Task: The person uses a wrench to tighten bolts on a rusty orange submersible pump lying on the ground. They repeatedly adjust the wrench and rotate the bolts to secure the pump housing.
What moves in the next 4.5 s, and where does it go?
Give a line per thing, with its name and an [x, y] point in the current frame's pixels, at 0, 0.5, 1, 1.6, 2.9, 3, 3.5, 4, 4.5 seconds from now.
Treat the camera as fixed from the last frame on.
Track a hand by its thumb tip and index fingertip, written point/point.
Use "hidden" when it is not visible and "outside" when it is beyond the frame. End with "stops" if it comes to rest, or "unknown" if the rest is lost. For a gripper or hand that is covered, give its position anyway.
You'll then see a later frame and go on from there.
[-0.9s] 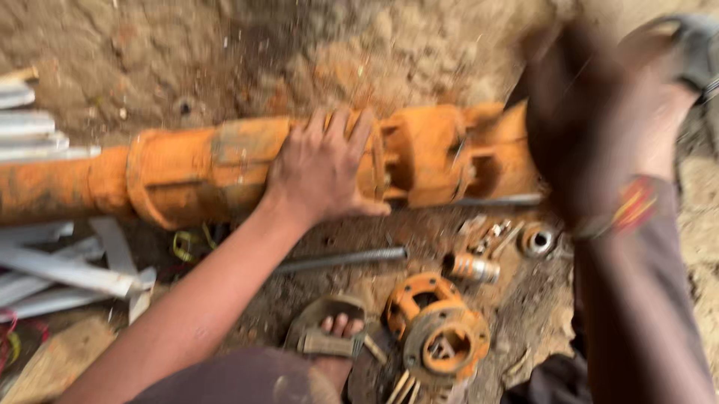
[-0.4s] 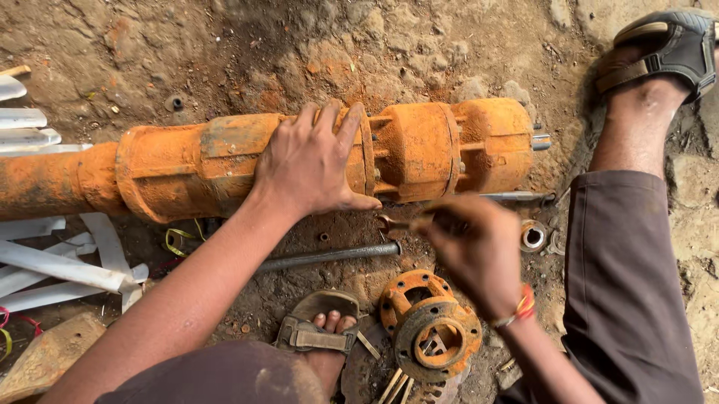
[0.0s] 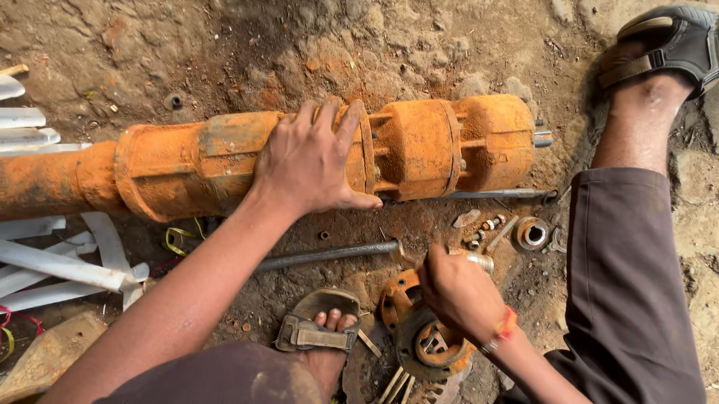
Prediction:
metal open-end wrench: [418, 265] [399, 206] [390, 199] [389, 185] [379, 165] [386, 152] [391, 124] [461, 75] [405, 200]
left hand: [374, 214]/[348, 103] [376, 216]/[347, 103] [379, 215]/[349, 99] [377, 212]/[346, 96] [372, 206]/[350, 99] [371, 208]/[347, 105] [373, 206]/[365, 104] [373, 209]/[360, 99] [375, 214]/[358, 102]
right hand: [423, 267]/[439, 267] [403, 232]/[407, 209] [395, 225]/[402, 202] [397, 196]/[402, 210] [384, 79]/[398, 105] [386, 58]/[384, 63] [367, 73]/[390, 77] [454, 48]/[471, 47] [407, 213]/[417, 219]

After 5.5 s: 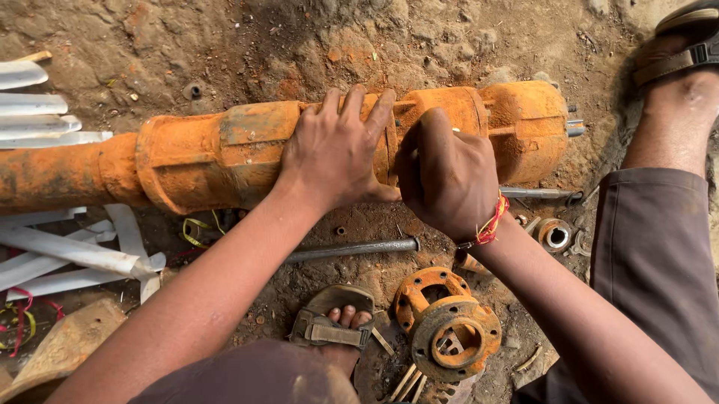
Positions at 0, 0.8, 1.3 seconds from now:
metal open-end wrench: hidden [406, 54] [455, 247]
left hand: [396, 203]/[385, 86] [401, 198]/[370, 94] [403, 196]/[376, 80]
right hand: [403, 137]/[418, 138] outside [473, 245]/[471, 230]

